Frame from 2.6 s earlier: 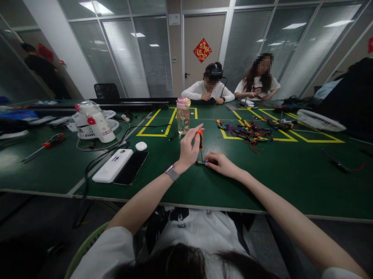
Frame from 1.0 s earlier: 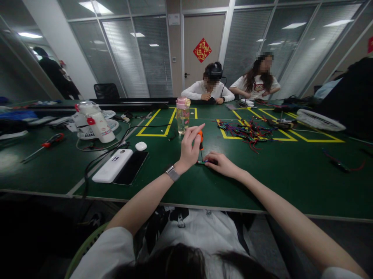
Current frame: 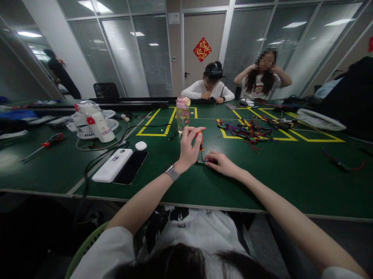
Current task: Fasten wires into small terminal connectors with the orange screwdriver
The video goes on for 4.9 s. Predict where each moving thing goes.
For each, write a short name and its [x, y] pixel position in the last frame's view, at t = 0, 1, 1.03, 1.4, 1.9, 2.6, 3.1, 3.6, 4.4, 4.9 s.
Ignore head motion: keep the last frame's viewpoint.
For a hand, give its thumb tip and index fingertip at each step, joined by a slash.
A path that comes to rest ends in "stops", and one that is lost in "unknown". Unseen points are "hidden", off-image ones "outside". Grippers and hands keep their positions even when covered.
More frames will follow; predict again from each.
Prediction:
left hand: [201, 134]/[205, 129] [207, 137]/[206, 132] [208, 137]/[206, 132] [202, 134]/[205, 128] [203, 135]/[207, 127] [206, 136]/[206, 132] [204, 135]/[206, 129] [204, 135]/[205, 128] [202, 134]/[206, 126] [200, 133]/[206, 125]

